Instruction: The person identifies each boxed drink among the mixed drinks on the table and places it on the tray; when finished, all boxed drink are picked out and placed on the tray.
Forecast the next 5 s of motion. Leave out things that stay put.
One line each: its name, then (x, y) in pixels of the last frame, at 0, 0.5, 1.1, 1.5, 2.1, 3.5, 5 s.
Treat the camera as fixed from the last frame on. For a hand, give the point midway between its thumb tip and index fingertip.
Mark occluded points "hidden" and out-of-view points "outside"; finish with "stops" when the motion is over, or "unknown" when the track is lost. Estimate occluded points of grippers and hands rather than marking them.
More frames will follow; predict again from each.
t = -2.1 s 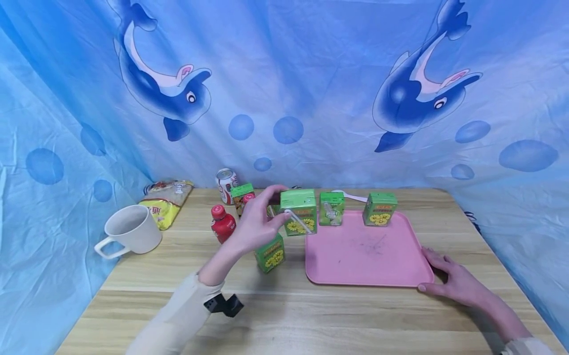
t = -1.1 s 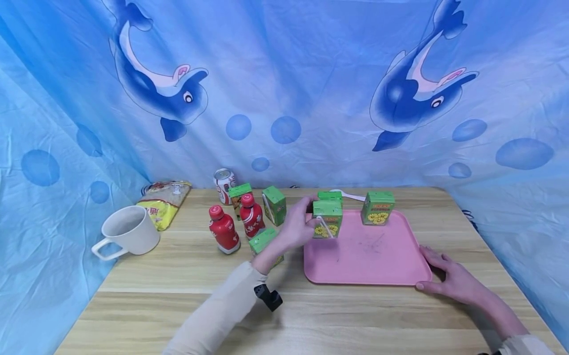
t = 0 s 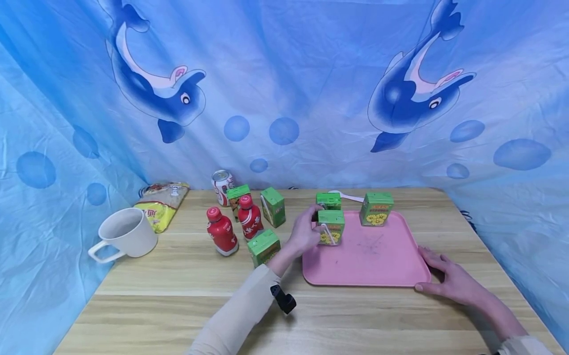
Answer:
green drink carton with yellow flowers: (264, 248) (264, 248) (264, 248) (264, 248) (264, 248) (265, 251) (336, 238)
left hand: (319, 220) (319, 220) (320, 215) (293, 222) (251, 250) (254, 250) (326, 232)

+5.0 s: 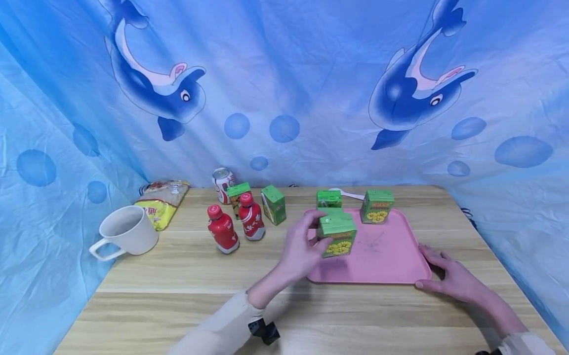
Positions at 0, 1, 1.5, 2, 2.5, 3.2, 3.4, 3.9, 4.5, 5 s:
green drink carton with yellow flowers: (337, 236) (373, 238) (384, 234) (385, 230) (386, 227) stops
left hand: (327, 230) (364, 228) (373, 225) (373, 221) (375, 218) (375, 216) (374, 216) (369, 221) (292, 186) (198, 175)

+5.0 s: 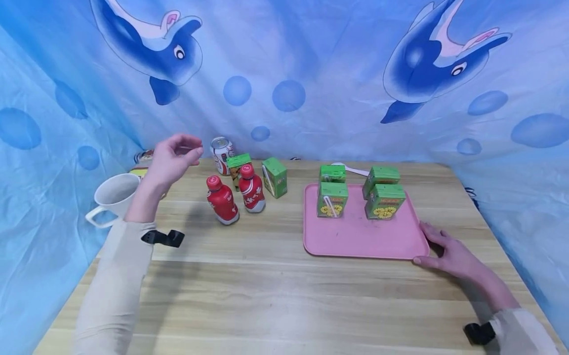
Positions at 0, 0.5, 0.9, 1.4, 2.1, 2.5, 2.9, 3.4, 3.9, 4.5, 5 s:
green drink carton with brown picture: (238, 168) (238, 168) (238, 168) (239, 167) (237, 168) (235, 167) (231, 163) (219, 153) (209, 138) (219, 133) (239, 147)
left hand: (195, 143) (212, 163) (220, 164) (226, 165) (225, 164) (222, 161) (217, 155) (201, 141) (189, 126) (197, 119) (221, 133)

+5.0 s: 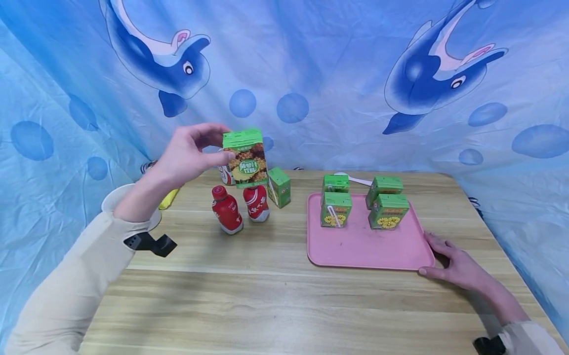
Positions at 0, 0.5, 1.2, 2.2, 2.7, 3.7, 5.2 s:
green drink carton with brown picture: (246, 159) (275, 184) (297, 205) (329, 226) (337, 232) stops
left hand: (228, 144) (258, 172) (282, 197) (317, 221) (325, 226) (326, 226) (263, 159)

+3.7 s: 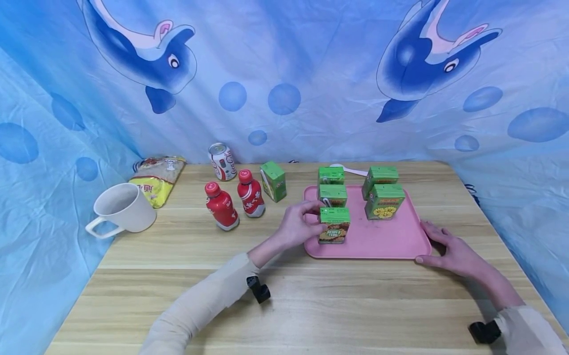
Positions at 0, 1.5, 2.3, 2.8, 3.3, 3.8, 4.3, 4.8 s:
left hand: (322, 218) (256, 153) (259, 162) (259, 160) (249, 146) (262, 164) (266, 170) (268, 173)

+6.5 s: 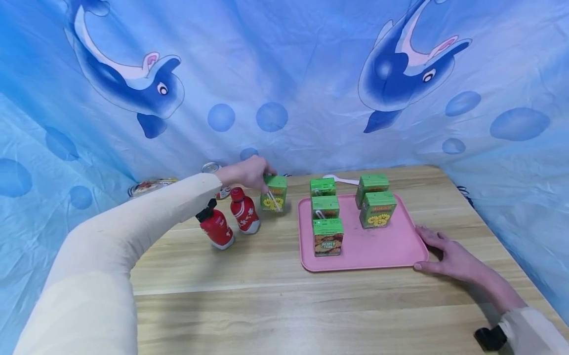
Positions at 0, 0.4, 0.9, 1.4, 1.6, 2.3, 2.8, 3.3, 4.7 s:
green drink carton with yellow flowers: (274, 193) (277, 177) (287, 159) (308, 160) (324, 165) (361, 196) (377, 212) (386, 221) (388, 233)
left hand: (266, 185) (267, 168) (276, 148) (297, 148) (312, 152) (353, 186) (372, 204) (382, 214) (386, 227)

